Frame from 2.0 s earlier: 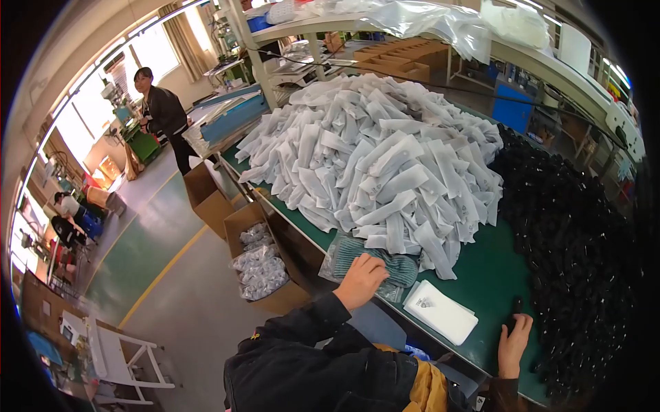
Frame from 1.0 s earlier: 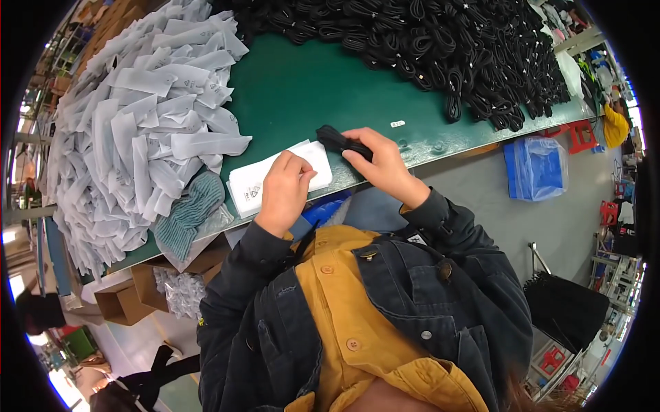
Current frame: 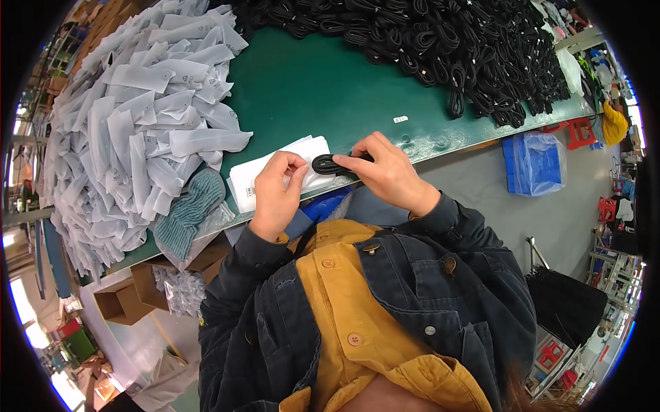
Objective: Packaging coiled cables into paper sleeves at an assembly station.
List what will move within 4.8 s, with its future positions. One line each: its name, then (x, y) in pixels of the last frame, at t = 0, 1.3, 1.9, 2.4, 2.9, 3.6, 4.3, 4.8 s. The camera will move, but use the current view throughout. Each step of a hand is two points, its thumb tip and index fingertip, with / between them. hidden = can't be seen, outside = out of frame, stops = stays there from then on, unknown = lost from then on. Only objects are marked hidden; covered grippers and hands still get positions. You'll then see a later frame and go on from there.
white paper sleeve: (266, 173) (230, 146) hidden hidden hidden hidden hidden hidden
left hand: (304, 168)/(301, 166) (223, 127)/(225, 129) (108, 137)/(93, 127) (126, 147)/(105, 131) (310, 190)/(318, 154) unknown
right hand: (359, 166)/(340, 157) (327, 146)/(311, 138) (324, 389)/(295, 411) (441, 78)/(459, 45) (457, 78)/(483, 84) (416, 73)/(446, 67) (433, 79)/(455, 67) (445, 81)/(464, 70)

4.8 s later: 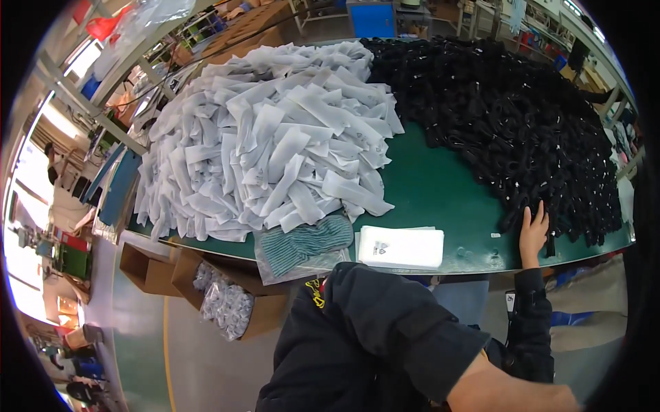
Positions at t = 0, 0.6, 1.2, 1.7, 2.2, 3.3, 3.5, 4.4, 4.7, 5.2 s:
coiled black cable: hidden (545, 238) (553, 233) (453, 240) (445, 249) hidden hidden hidden hidden hidden
white paper sleeve: (400, 247) (400, 247) (400, 247) (389, 244) (386, 243) (423, 246) (371, 180) (350, 132) stops
coiled black cable: (508, 217) (508, 217) (508, 217) (508, 217) (508, 217) (508, 217) (508, 217) (466, 228) (454, 240) (458, 248)
left hand: (551, 398)/(563, 391) (460, 264)/(470, 262) (423, 253)/(424, 244) (420, 250)/(418, 248) (415, 250)/(413, 249) (419, 215)/(420, 216) (331, 152)/(333, 154) (420, 254)/(419, 245) (425, 252)/(423, 248) (416, 247)/(416, 244)
right hand: (527, 210)/(542, 202) (511, 212)/(530, 201) (544, 239)/(552, 234) (450, 252)/(451, 225) (450, 259)/(447, 239) (432, 244)/(438, 235) (475, 211)/(481, 203) (463, 243)/(469, 227) (452, 255)/(458, 232) (458, 264)/(463, 241)

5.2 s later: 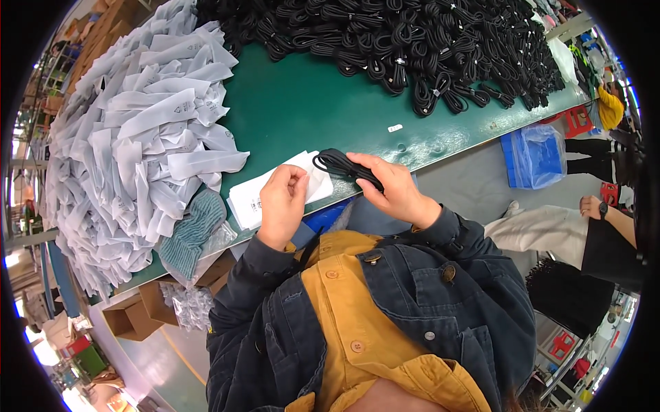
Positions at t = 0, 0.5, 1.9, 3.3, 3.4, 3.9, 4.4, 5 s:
coiled black cable: (346, 168) (347, 183) (334, 176) hidden hidden hidden hidden hidden
white paper sleeve: (264, 192) (267, 191) (276, 180) (252, 135) (177, 101) hidden hidden hidden
coiled black cable: hidden hidden hidden hidden hidden (359, 118) (339, 150) (344, 171)
left hand: (304, 179)/(302, 176) (307, 184)/(308, 182) (306, 172)/(304, 170) (198, 117)/(204, 114) (126, 117)/(130, 106) (314, 186)/(310, 174) (319, 180)/(314, 176) (302, 174)/(301, 174)
right hand: (361, 180)/(352, 154) (352, 196)/(340, 172) (342, 186)/(335, 164) (338, 110)/(340, 94) (384, 83)/(390, 68) (369, 139)/(370, 119) (352, 154)/(346, 141) (357, 176)/(348, 162)

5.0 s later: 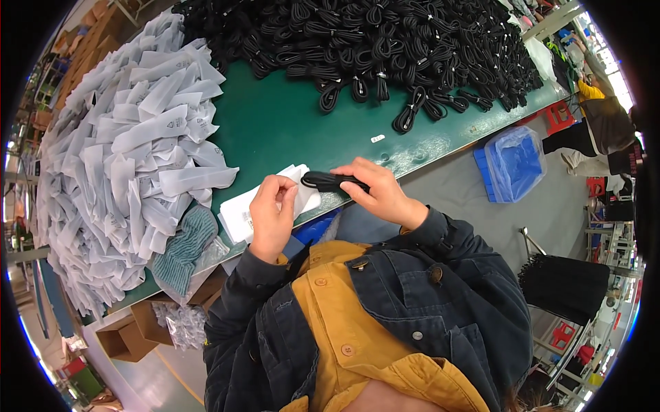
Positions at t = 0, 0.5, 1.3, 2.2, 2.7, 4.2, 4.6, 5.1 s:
white paper sleeve: (258, 205) (285, 198) hidden hidden hidden hidden hidden hidden
coiled black cable: hidden hidden (419, 105) (331, 158) (329, 172) hidden hidden hidden
white paper sleeve: hidden hidden (266, 199) (266, 199) (260, 206) (161, 142) (164, 154) (132, 132)
left hand: (292, 187)/(291, 187) (291, 196)/(289, 189) (107, 147)/(109, 146) (308, 197)/(302, 191) (302, 191)/(299, 190) (129, 151)/(119, 143) (151, 120)/(145, 113) (165, 120)/(153, 110)
right hand: (345, 187)/(336, 173) (306, 203)/(309, 189) (381, 121)/(392, 113) (339, 168)/(334, 143) (351, 181)/(333, 161) (379, 134)/(381, 117) (376, 130)/(377, 114) (375, 128)/(377, 111)

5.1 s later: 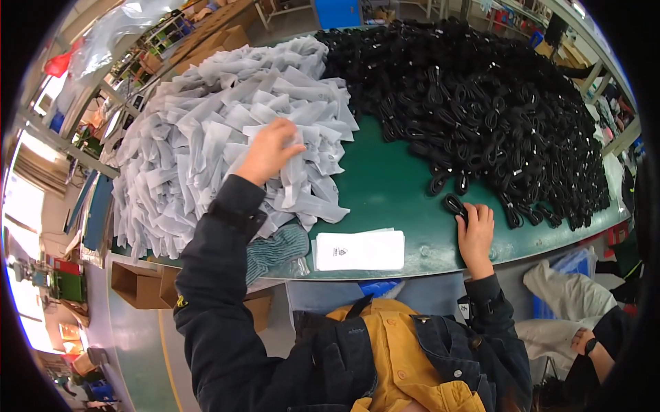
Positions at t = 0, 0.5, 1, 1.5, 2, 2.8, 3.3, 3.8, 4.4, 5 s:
coiled black cable: (456, 208) (456, 204) (427, 219) (423, 229) (420, 240) (404, 255) (424, 227) hidden hidden hidden
white paper sleeve: (359, 250) (359, 250) (359, 250) (348, 249) (343, 247) (352, 243) (390, 239) (346, 163) hidden hidden
coiled black cable: (438, 181) (438, 181) (438, 181) (438, 181) (438, 181) (438, 181) (438, 181) (433, 199) (426, 220) (414, 249)
left hand: (300, 140)/(293, 125) (214, 136)/(209, 125) (272, 254)/(270, 244) (394, 257)/(394, 251) (386, 253)/(386, 250) (383, 249)/(381, 246) (393, 226)/(390, 224) (320, 130)/(331, 130) (390, 258)/(391, 249) (382, 248)/(381, 244)
right hand: (460, 218)/(467, 204) (461, 213)/(466, 202) (432, 227)/(432, 212) (422, 237)/(425, 216) (416, 249)/(421, 232) (408, 263)/(403, 246) (408, 235)/(414, 215) (418, 193)/(417, 176) (430, 230)/(433, 215) (426, 261)/(422, 245)

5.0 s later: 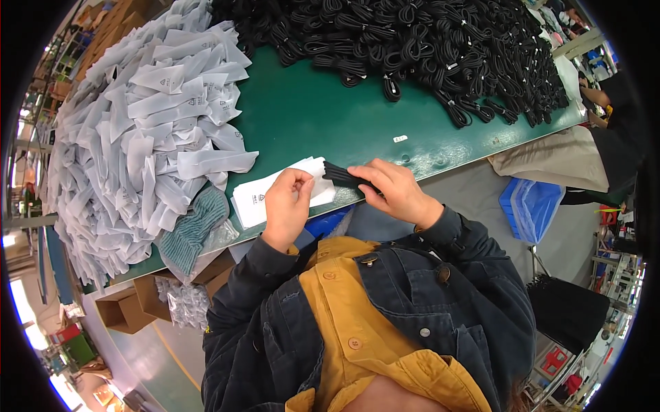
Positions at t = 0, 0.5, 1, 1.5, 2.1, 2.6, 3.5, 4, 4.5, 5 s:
coiled black cable: (345, 176) (355, 187) (330, 155) (203, 72) hidden hidden hidden hidden hidden hidden
white paper sleeve: (270, 192) (283, 182) (299, 173) (200, 86) hidden hidden hidden hidden hidden hidden
coiled black cable: (339, 65) (339, 65) (339, 65) (325, 59) (326, 98) (347, 153) (359, 187) (319, 156) hidden hidden
white paper sleeve: hidden hidden hidden (270, 198) (270, 198) (267, 199) (290, 175) (275, 173) hidden hidden
coiled black cable: hidden hidden hidden hidden hidden (353, 92) (353, 92) (353, 92) (354, 89) (343, 148)
left hand: (311, 184)/(309, 181) (317, 191)/(315, 187) (299, 161)/(294, 157) (175, 69)/(185, 67) (307, 195)/(306, 181) (315, 188)/(311, 186) (322, 193)/(320, 189) (296, 150)/(291, 147) (239, 148)/(234, 132) (320, 187)/(317, 184)
right hand: (366, 186)/(353, 169) (352, 187)/(344, 183) (331, 168)/(325, 155) (328, 76)/(323, 56) (335, 105)/(334, 90) (354, 165)/(347, 142) (354, 192)/(343, 174) (331, 167)/(327, 147) (359, 110)/(353, 98) (355, 159)/(350, 138)

